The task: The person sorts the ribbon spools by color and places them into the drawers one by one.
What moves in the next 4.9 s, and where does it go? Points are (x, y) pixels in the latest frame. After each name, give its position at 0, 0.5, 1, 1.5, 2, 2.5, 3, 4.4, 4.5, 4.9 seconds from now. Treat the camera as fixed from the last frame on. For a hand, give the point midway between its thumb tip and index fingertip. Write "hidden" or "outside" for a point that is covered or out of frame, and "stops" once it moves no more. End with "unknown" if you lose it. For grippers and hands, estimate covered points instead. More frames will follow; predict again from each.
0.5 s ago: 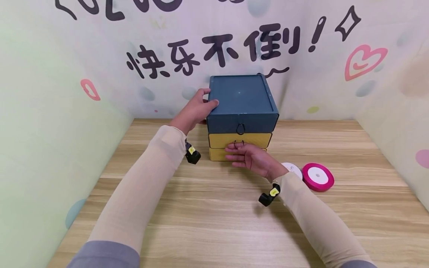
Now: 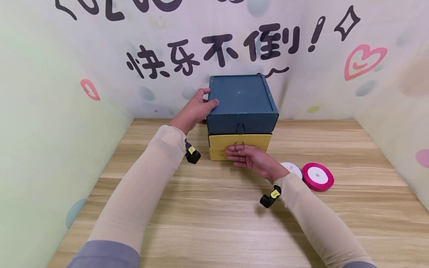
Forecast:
yellow drawer with loop handle: (240, 141) (240, 144) (240, 145) (241, 147) (242, 150) (242, 153) (243, 156) (243, 165) stops
right hand: (232, 150) (231, 153) (231, 157) (232, 161) (233, 168) (234, 173) (234, 180) (234, 201) (234, 202) (237, 207)

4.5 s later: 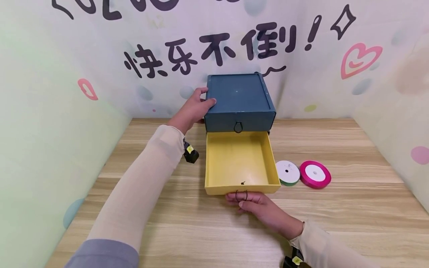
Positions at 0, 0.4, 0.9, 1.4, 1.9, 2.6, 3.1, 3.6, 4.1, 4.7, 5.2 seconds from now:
right hand: (233, 200) (235, 205) (252, 213) (267, 219) (290, 192) (294, 164) (290, 160) (280, 165) (278, 169) (278, 174) (279, 175)

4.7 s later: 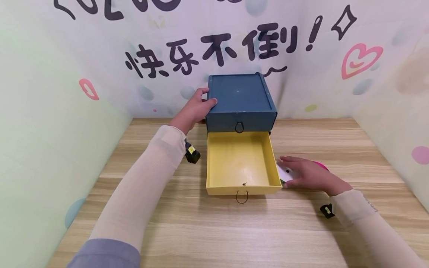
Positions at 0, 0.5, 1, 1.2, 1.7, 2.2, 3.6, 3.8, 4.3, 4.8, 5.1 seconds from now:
green ribbon spool: (287, 172) (287, 172) (289, 168) (291, 166) (294, 159) (295, 157) (272, 147) (267, 148) (256, 150) (251, 151) (249, 154)
right hand: (279, 174) (280, 175) (282, 170) (285, 167) (288, 162) (288, 161) (265, 154) (260, 155) (250, 156) (245, 158) (243, 161)

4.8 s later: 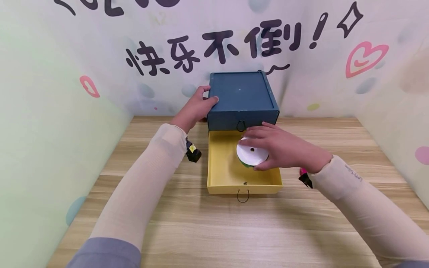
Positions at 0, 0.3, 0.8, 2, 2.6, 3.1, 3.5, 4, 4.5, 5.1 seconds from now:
yellow drawer with loop handle: (242, 165) (242, 165) (242, 165) (242, 165) (242, 165) (242, 165) (242, 165) (242, 165) (242, 165) (238, 172)
green ribbon spool: (252, 151) (249, 153) (244, 158) (241, 159) stops
right hand: (246, 158) (244, 160) (239, 165) (236, 165) (238, 163) (243, 160) (246, 163) (249, 172) (241, 175) (242, 167)

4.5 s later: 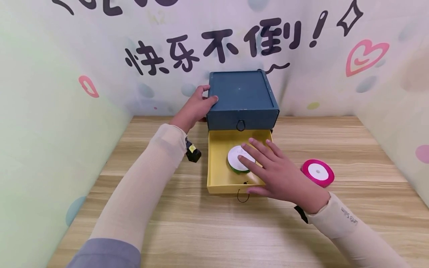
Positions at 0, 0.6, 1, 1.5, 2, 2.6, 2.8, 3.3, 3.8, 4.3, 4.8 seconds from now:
yellow drawer with loop handle: (237, 175) (237, 171) (238, 165) (239, 154) (239, 147) (237, 142) (237, 140) stops
green ribbon spool: (241, 159) (241, 156) (240, 149) (240, 141) (239, 136) hidden hidden hidden hidden hidden hidden
right hand: (242, 174) (242, 167) (242, 155) (242, 143) (242, 135) (240, 127) (240, 124) (239, 123) (242, 127) (254, 141) (255, 150)

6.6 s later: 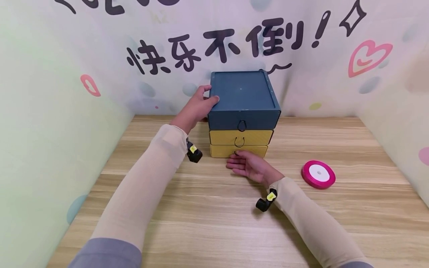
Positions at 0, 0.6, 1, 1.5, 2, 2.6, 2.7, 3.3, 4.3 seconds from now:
yellow drawer with loop handle: (238, 150) (238, 150) (238, 150) (238, 151) (238, 153) (239, 156) (239, 157) (239, 161) (241, 170)
right hand: (233, 154) (232, 156) (232, 156) (233, 158) (233, 161) (233, 167) (233, 168) (234, 176) (234, 195)

